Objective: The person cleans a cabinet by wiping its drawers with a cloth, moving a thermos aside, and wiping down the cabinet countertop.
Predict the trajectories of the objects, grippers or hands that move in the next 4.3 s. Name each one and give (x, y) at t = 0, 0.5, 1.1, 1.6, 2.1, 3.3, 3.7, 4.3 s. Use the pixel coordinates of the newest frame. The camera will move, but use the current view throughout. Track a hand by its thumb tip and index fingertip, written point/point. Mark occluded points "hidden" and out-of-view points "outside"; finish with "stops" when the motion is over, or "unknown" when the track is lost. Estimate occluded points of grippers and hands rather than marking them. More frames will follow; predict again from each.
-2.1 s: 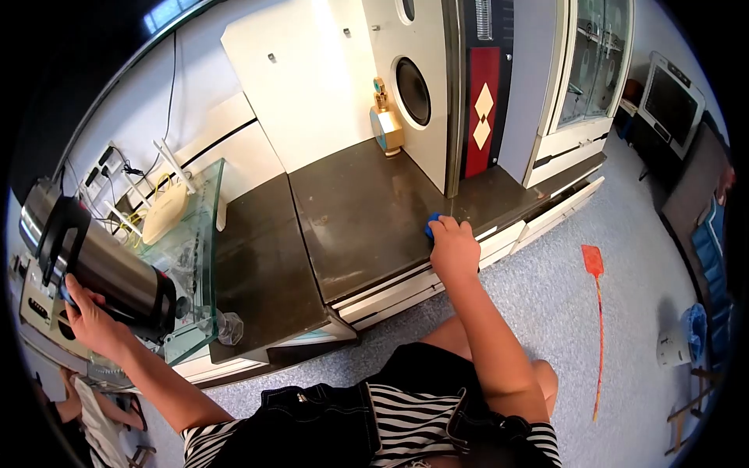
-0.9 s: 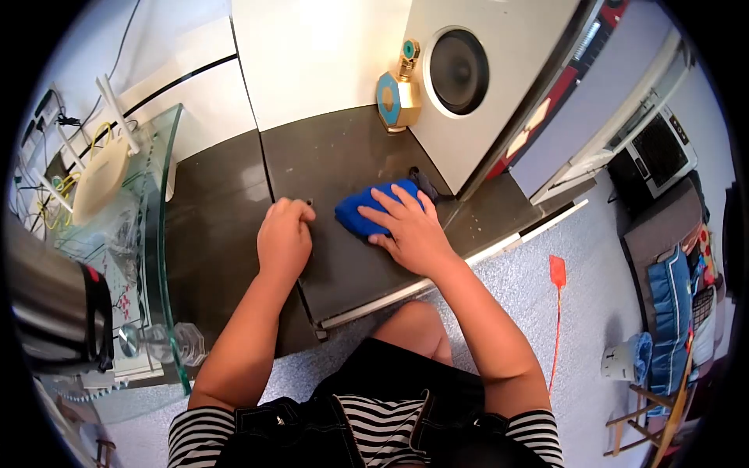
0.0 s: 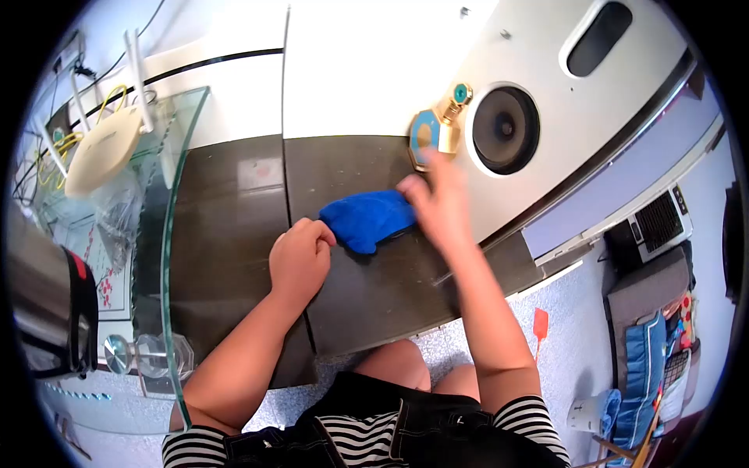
blue and gray cloth: (372, 218) (372, 218) (372, 218) (372, 218) (391, 233) (425, 235) (429, 249) (376, 169)
gold and blue octagonal bottle: (433, 137) (425, 135) (222, 118) (79, 179) stops
left hand: (317, 239)/(323, 239) (322, 242)/(328, 246) (325, 244)/(328, 245) (342, 249)/(335, 241) (307, 225)/(308, 210) (329, 243)/(322, 215) (321, 246)/(319, 222) (312, 227)/(314, 212)
right hand: (398, 186)/(419, 148) (430, 145)/(454, 115) (223, 118)/(243, 87) (76, 219)/(101, 135) (352, 274)/(348, 243) (404, 260)/(405, 230) (412, 268)/(406, 245) (349, 181)/(352, 163)

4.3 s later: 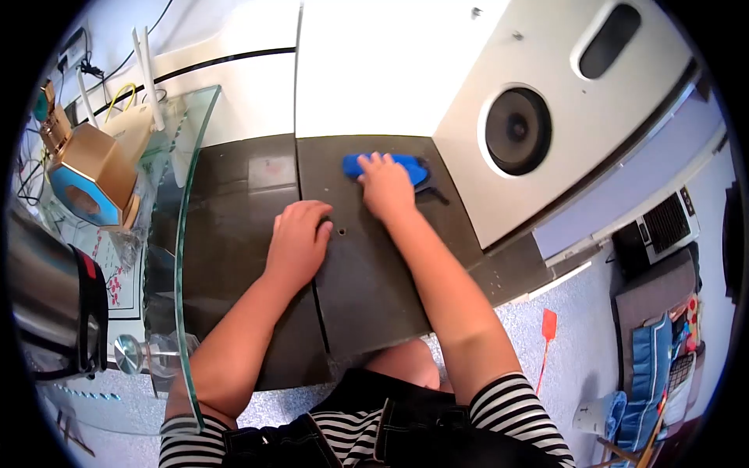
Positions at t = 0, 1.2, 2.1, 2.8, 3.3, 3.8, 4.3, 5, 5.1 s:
blue and gray cloth: (389, 168) (332, 165) (264, 150) (293, 247) (219, 163) (216, 174) (274, 322) (280, 172) (287, 185)
left hand: (326, 226)/(328, 211) (333, 173)/(344, 155) (267, 157)/(264, 135) (296, 254)/(295, 222) (229, 163)/(215, 149) (225, 175)/(216, 155) (268, 341)/(268, 311) (294, 174)/(290, 152) (298, 190)/(297, 166)
right hand: (362, 180)/(365, 162) (461, 267)/(460, 258) stops

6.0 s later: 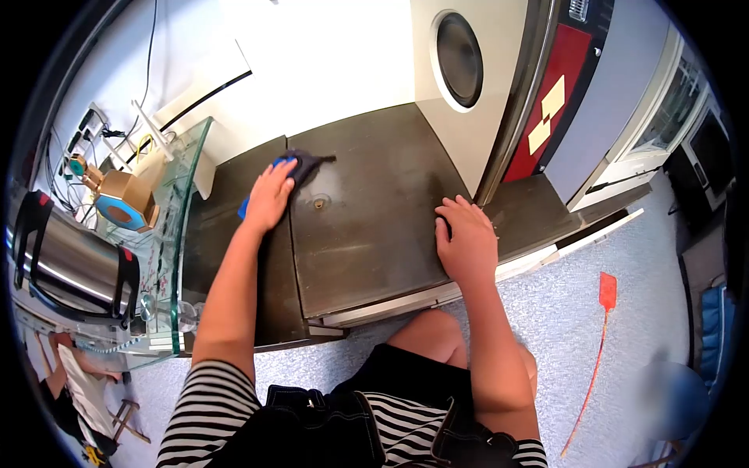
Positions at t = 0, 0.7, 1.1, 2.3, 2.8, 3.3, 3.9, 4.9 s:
blue and gray cloth: (284, 178) (379, 208) (409, 173) (398, 224) (396, 131) (398, 161) (353, 278) (264, 283)
left hand: (290, 180)/(293, 161) (399, 230)/(413, 206) (429, 184)/(438, 164) (422, 251)/(441, 225) (420, 139)/(423, 120) (422, 173)/(427, 147) (372, 311)/(386, 276) (273, 303)/(270, 273)
right hand: (442, 220)/(442, 210) (456, 219)/(457, 202) (458, 221)/(459, 210) (464, 221)/(461, 215) (458, 225)/(457, 217) (457, 225)/(459, 223) (460, 223)/(460, 216) (460, 221)/(458, 216)

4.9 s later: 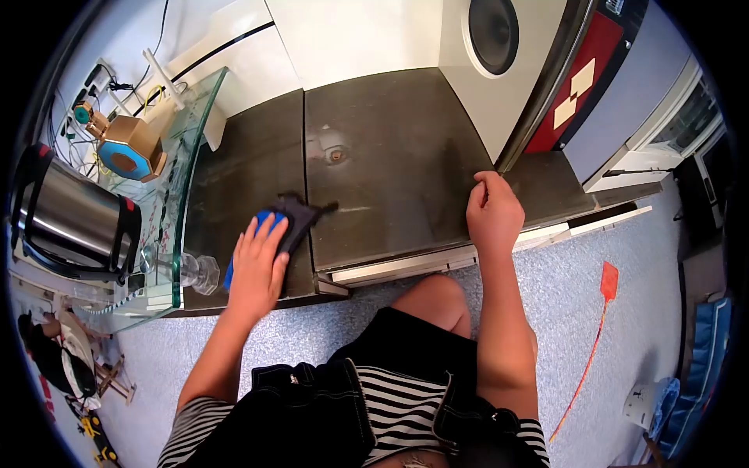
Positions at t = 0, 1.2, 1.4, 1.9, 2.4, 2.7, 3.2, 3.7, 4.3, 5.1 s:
blue and gray cloth: (274, 234) (267, 175) (267, 141) (306, 206) (309, 134) (412, 192) (470, 251) (470, 284) (530, 279) (405, 281)
left hand: (282, 256)/(282, 223) (272, 189)/(272, 163) (277, 148)/(272, 126) (309, 223)/(312, 192) (318, 145)/(318, 121) (422, 221)/(439, 190) (475, 287)/(505, 264) (411, 301)/(427, 292) (373, 300)/(394, 291) (354, 309)/(369, 304)
right hand: (482, 184)/(480, 179) (482, 185)/(481, 179) (481, 187)/(482, 180) (517, 225)/(514, 215) (472, 293)/(468, 287) (464, 288)/(464, 278) (484, 288)/(492, 266) (476, 267)/(471, 263) (542, 265)/(550, 259) (415, 293)/(415, 271)

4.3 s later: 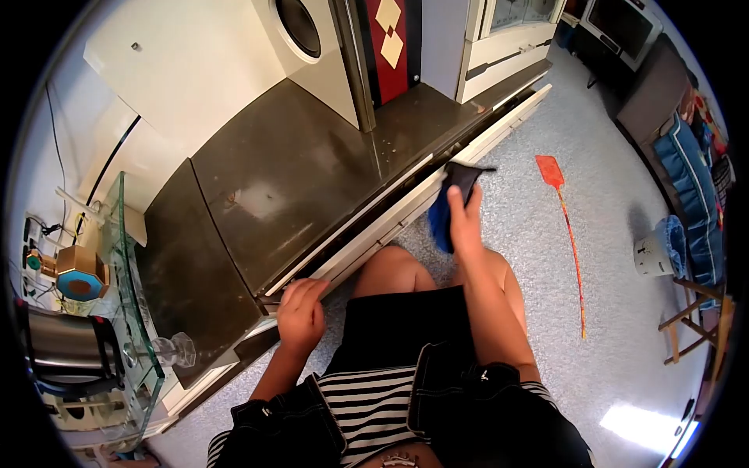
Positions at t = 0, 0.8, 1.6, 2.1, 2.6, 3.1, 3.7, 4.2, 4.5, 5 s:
blue and gray cloth: (451, 206) (335, 269) (377, 233) (327, 276) (452, 166) (333, 268) (391, 215) (431, 180) (321, 283) (359, 242)
white cabinet drawer: (374, 234) (373, 230) (343, 254) (367, 232) (373, 232) (372, 230) (370, 237) (370, 236) (369, 235) (374, 227)
left hand: (315, 298)/(326, 281) (307, 315)/(315, 304) (305, 312)/(314, 307) (303, 319)/(314, 308) (311, 314)/(320, 302) (304, 313)/(308, 294) (296, 309)/(306, 289) (297, 309)/(306, 291) (294, 309)/(297, 286) (292, 307)/(298, 285)
right hand: (452, 188)/(461, 179) (351, 274)/(339, 255) (391, 233)/(382, 215) (343, 279)/(330, 263) (460, 165)/(457, 151) (352, 274)/(338, 254) (411, 219)/(397, 199) (444, 187)/(438, 168) (342, 284)/(326, 268) (383, 248)/(363, 231)

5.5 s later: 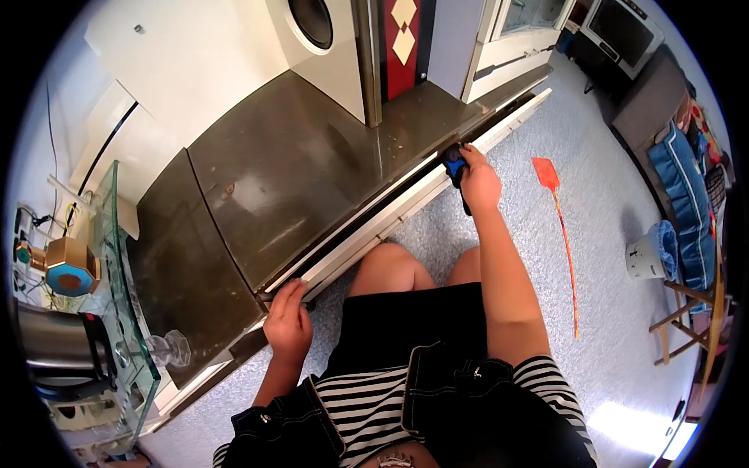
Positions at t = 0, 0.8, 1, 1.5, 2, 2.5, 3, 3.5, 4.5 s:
blue and gray cloth: (455, 166) (331, 267) (401, 207) (445, 174) (310, 285) (411, 201) (435, 182) (309, 286) (332, 266)
left hand: (295, 305)/(302, 285) (294, 304)/(297, 280) (297, 302)/(303, 281) (297, 304)/(305, 288) (298, 306)/(303, 289) (298, 305)/(307, 292) (299, 305)/(307, 296) (293, 314)/(292, 288) (302, 327)/(312, 321)
right hand: (467, 168)/(462, 149) (352, 269)/(336, 254) (420, 214)/(406, 194) (459, 178)/(452, 160) (330, 287)/(315, 270) (428, 206)/(416, 184) (449, 189)/(442, 165) (330, 290)/(311, 276) (351, 271)/(333, 252)

